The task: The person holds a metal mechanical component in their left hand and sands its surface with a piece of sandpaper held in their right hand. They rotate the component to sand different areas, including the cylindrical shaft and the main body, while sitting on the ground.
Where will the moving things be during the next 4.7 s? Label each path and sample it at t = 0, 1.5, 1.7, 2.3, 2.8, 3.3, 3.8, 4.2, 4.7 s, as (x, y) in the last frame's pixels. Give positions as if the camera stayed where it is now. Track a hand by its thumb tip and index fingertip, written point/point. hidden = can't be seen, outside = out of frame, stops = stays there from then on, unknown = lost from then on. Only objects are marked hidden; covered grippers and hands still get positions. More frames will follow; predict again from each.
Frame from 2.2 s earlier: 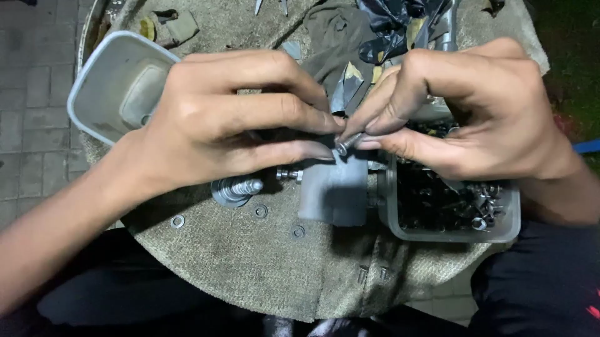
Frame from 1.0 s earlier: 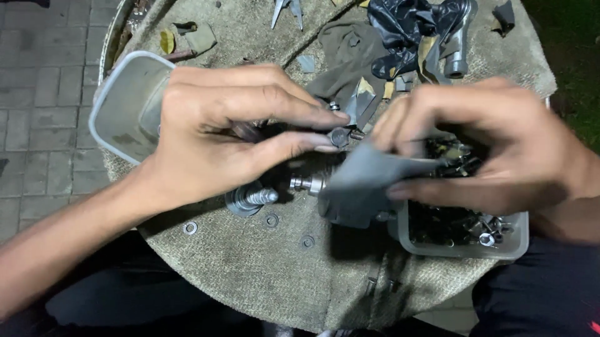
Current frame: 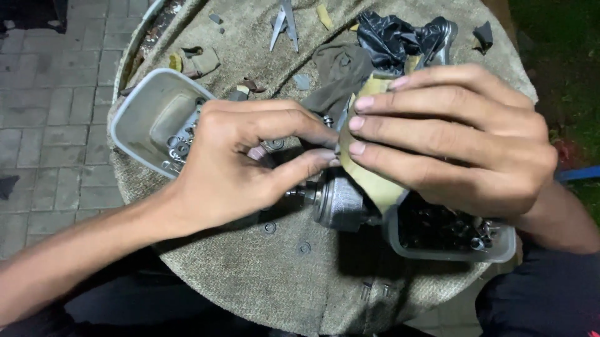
folded grey sandpaper with yellow backing: (371, 154) (330, 161) (322, 174) (324, 160) (327, 185) (366, 95) (347, 128) (336, 117) (334, 136)
left hand: (337, 158)/(338, 143) (303, 130)/(313, 114) (311, 123)/(315, 116) (302, 120)/(307, 109) (299, 123)/(307, 114) (305, 128)/(310, 116) (311, 135)/(313, 113) (316, 143)/(314, 118) (306, 144)/(312, 120)
right hand: (356, 163)/(346, 154) (357, 158)/(317, 157) (363, 216)/(300, 189) (339, 202)/(312, 164) (346, 191)/(327, 162) (414, 171)/(368, 73) (358, 157)/(365, 143) (355, 152)/(328, 128) (341, 175)/(340, 159)

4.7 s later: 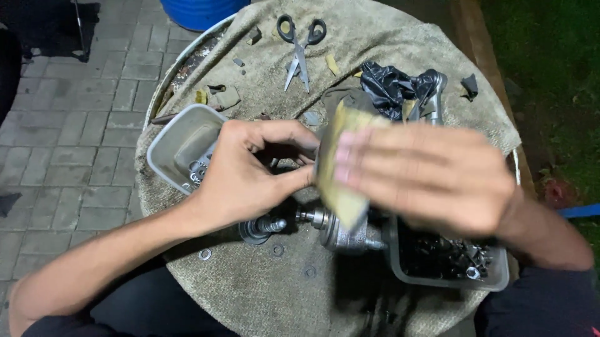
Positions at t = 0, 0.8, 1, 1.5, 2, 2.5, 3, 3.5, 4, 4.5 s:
folded grey sandpaper with yellow backing: (347, 167) (346, 166) (348, 172) (352, 165) (350, 166) (351, 190) (351, 201) (355, 191) (353, 170) (354, 165)
left hand: (321, 172)/(327, 153) (321, 175)/(331, 159) (324, 174)/(328, 159) (321, 170)/(328, 152) (317, 173)/(329, 155) (326, 168)/(338, 164) (328, 170)/(343, 170) (330, 178)/(336, 169) stops
right hand: (349, 200)/(350, 185) (354, 205)/(349, 181) (357, 208)/(360, 193) (364, 192)/(345, 170) (356, 203)/(354, 179) (366, 227)/(358, 203) (360, 227)/(341, 216) (361, 228)/(357, 202) (363, 208)/(358, 185) (367, 195)/(348, 172)

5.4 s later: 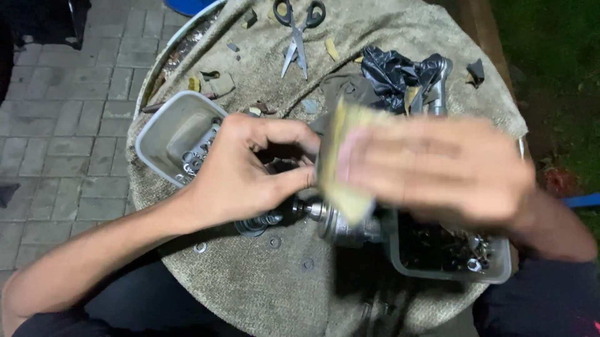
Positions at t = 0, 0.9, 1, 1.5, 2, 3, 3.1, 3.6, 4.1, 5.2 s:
folded grey sandpaper with yellow backing: (349, 163) (351, 187) (354, 163) (349, 185) (349, 201) (353, 157) (347, 179) (346, 204) (349, 188) (347, 199)
left hand: (325, 175)/(328, 169) (324, 165)/(337, 172) (319, 164)/(333, 172) (322, 170)/(333, 165) (324, 171)/(332, 173) (323, 171)/(327, 158) (320, 170)/(328, 161) (324, 170)/(329, 158) (321, 164)/(328, 159) (322, 161)/(329, 152)
right hand: (368, 199)/(360, 181) (377, 226)/(363, 195) (364, 197)/(361, 180) (364, 236)/(348, 209) (371, 239)/(336, 219) (367, 194)/(368, 183) (372, 223)/(360, 194) (372, 241)/(337, 221) (376, 221)/(365, 205) (356, 227)/(332, 215)

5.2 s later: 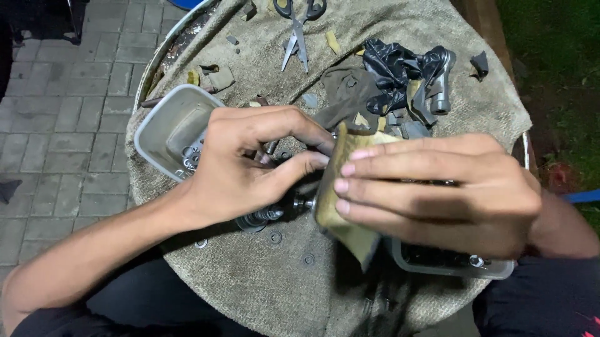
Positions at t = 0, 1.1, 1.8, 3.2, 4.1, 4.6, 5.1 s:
folded grey sandpaper with yellow backing: (351, 195) (352, 180) (352, 172) (373, 106) (347, 199) (352, 177) (357, 150)
right hand: (360, 224)/(335, 211) (368, 226)/(357, 200) (355, 226)/(346, 194) (381, 151)/(375, 114) (374, 226)/(336, 204) (377, 214)/(371, 176) (357, 176)/(361, 165)

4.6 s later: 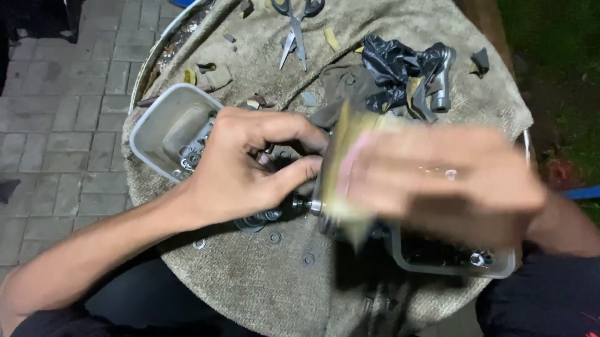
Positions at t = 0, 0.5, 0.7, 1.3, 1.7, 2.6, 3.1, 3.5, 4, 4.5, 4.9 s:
folded grey sandpaper with yellow backing: (351, 176) (356, 149) (353, 174) (348, 208) (354, 158) (348, 168) (354, 156) (349, 189) (353, 168) (359, 144) (350, 184)
right hand: (376, 214)/(370, 175) (356, 176)/(360, 164) (385, 212)/(364, 176) (399, 222)/(379, 200) (375, 190)/(366, 164) (360, 210)/(334, 186) (355, 191)/(360, 169) (353, 230)/(336, 208) (389, 205)/(373, 180) (372, 172)/(344, 156) (379, 208)/(351, 178)

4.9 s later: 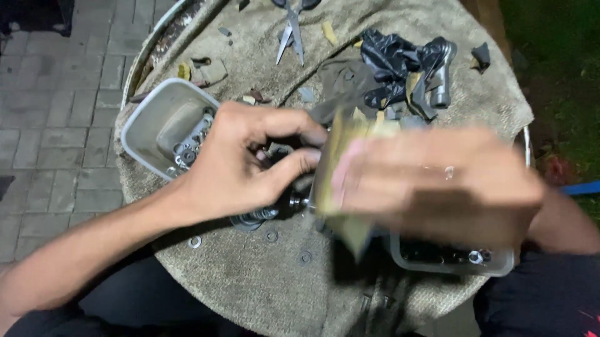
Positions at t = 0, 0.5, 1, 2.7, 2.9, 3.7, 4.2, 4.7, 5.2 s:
folded grey sandpaper with yellow backing: (349, 183) (359, 147) (357, 145) (344, 210) (344, 203) (363, 152) (362, 141) (358, 165) (349, 190)
right hand: (379, 209)/(350, 178) (365, 180)/(363, 171) (371, 167)/(342, 153) (397, 225)/(361, 198) (378, 223)/(353, 196) (382, 207)/(369, 179) (363, 190)/(355, 179) (362, 199)/(345, 183) (386, 211)/(361, 194)

